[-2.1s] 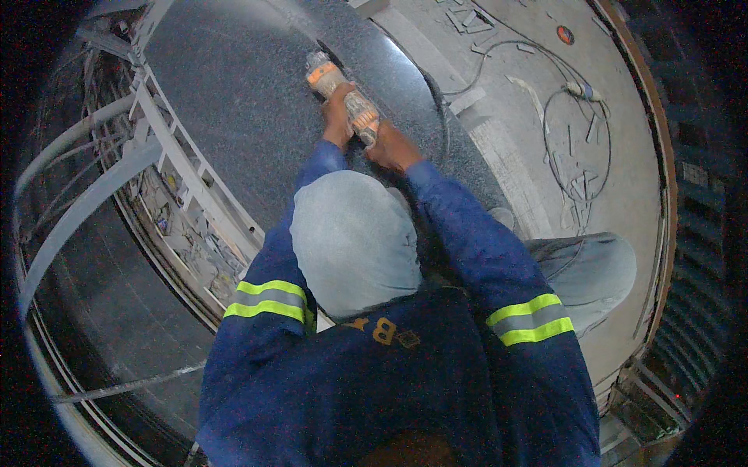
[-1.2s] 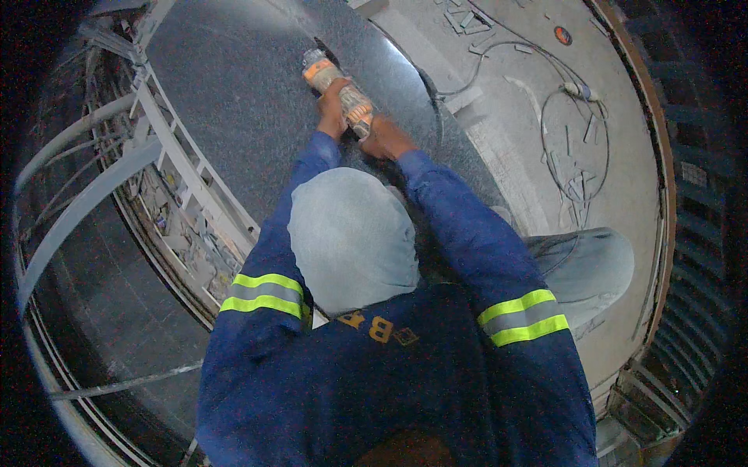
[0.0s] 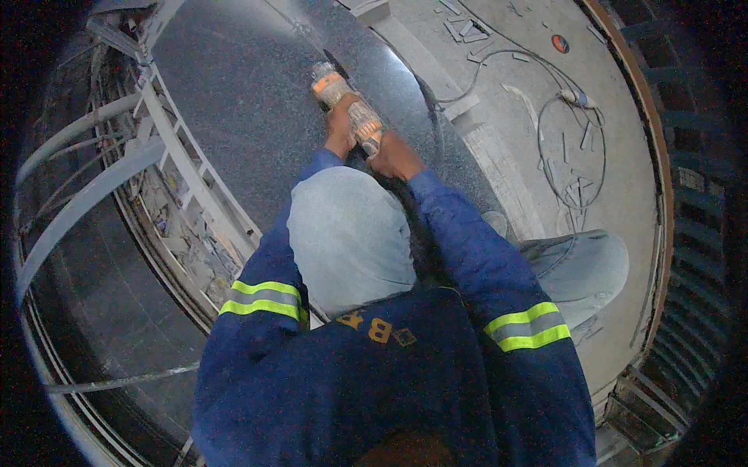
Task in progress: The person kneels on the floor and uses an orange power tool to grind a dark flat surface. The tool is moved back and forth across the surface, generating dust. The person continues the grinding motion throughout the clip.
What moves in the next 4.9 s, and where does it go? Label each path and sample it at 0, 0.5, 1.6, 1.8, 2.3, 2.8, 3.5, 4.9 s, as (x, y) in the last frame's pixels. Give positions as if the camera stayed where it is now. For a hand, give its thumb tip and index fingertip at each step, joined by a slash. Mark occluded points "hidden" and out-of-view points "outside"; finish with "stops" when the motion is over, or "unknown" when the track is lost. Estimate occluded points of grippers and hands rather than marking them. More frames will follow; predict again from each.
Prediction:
right hand: (372, 162)/(384, 142) (360, 145)/(375, 128) (370, 168)/(385, 146) (376, 168)/(390, 147) (368, 159)/(384, 139) (367, 167)/(381, 145) (370, 174)/(381, 150) (379, 175)/(392, 153)

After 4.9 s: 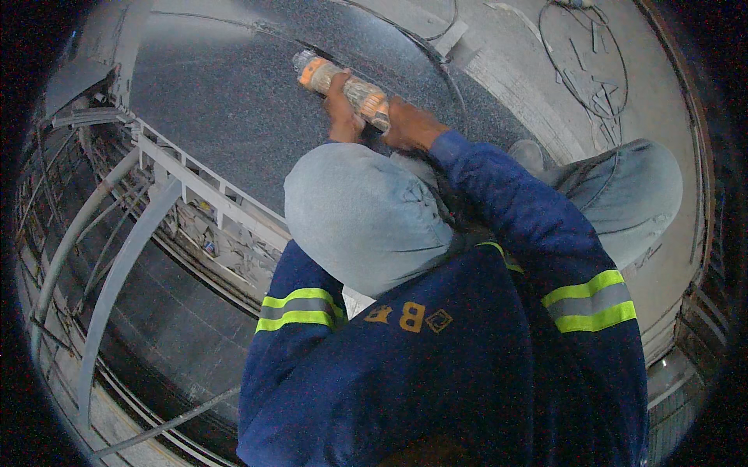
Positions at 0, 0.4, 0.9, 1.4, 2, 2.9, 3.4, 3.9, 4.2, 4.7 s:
orange angle grinder: (342, 89) (342, 87) (331, 79) (341, 88) (334, 80) (341, 84) (334, 81) (345, 87) (335, 84) (344, 89)
left hand: (345, 72)/(349, 75) (346, 72)/(349, 72) (334, 65)/(337, 65) (345, 73)/(348, 72) (334, 64)/(342, 67) (342, 69)/(347, 71) (335, 66)/(341, 68) (349, 72)/(352, 74) (339, 70)/(344, 71) (348, 73)/(353, 74)
right hand: (390, 137)/(397, 110) (387, 134)/(396, 110) (376, 125)/(382, 104) (388, 137)/(396, 109) (375, 128)/(383, 101) (383, 131)/(392, 106) (377, 127)/(384, 103) (387, 138)/(398, 110) (378, 130)/(387, 110) (388, 138)/(397, 111)

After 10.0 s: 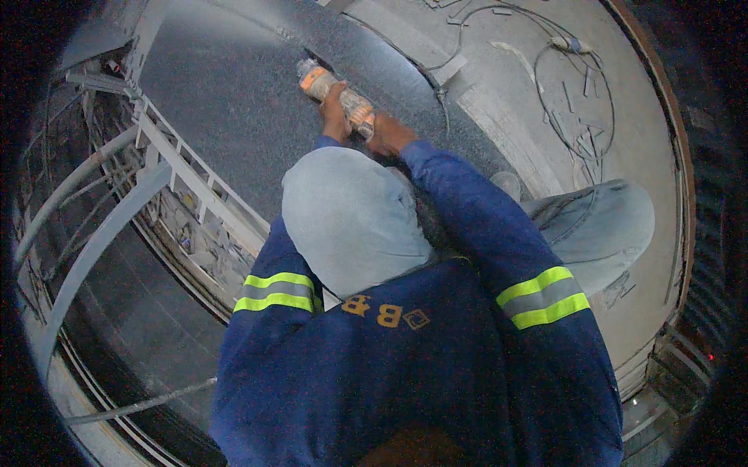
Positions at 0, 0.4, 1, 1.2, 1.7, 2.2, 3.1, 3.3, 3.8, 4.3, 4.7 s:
orange angle grinder: (337, 97) (351, 108) (338, 96) (349, 105) (341, 103) (349, 109) (352, 111) (349, 108) stops
left hand: (344, 84)/(348, 86) (359, 96)/(360, 98) (344, 83)/(349, 87) (357, 93)/(358, 95) (348, 92)/(350, 93) (357, 96)/(360, 99) (359, 96)/(362, 100) (356, 94)/(357, 97) stops
right hand: (370, 147)/(381, 125) (382, 159)/(399, 139) (371, 146)/(382, 125) (376, 156)/(392, 133) (372, 156)/(386, 132) (378, 164)/(395, 139) (383, 165)/(398, 142) (382, 161)/(395, 140) (375, 153)/(388, 131) stops

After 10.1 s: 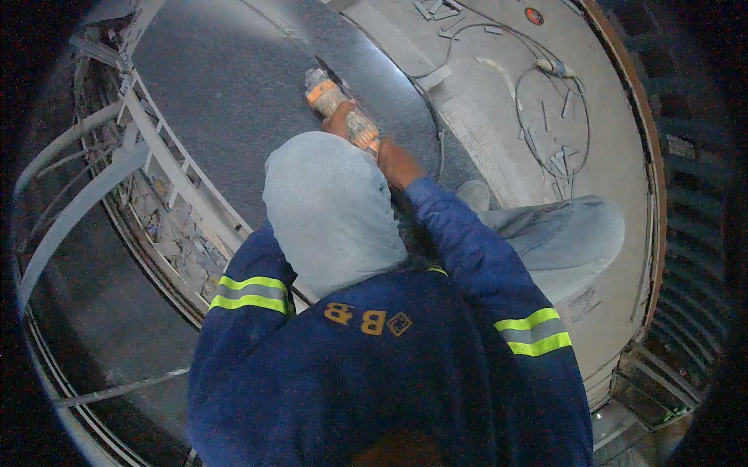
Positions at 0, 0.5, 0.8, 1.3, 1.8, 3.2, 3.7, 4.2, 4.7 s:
left hand: (352, 102)/(352, 108) (347, 96)/(346, 99) (339, 91)/(341, 96) (346, 102)/(348, 106) (350, 103)/(353, 106) (351, 103)/(352, 108) (349, 102)/(350, 105) (353, 110)/(357, 114) (347, 98)/(348, 102)
right hand: (372, 170)/(384, 152) (362, 160)/(373, 139) (356, 158)/(369, 134) (363, 162)/(372, 140) (369, 164)/(380, 146) (367, 164)/(380, 143) (361, 161)/(375, 140) (370, 172)/(385, 149) (365, 160)/(375, 139)

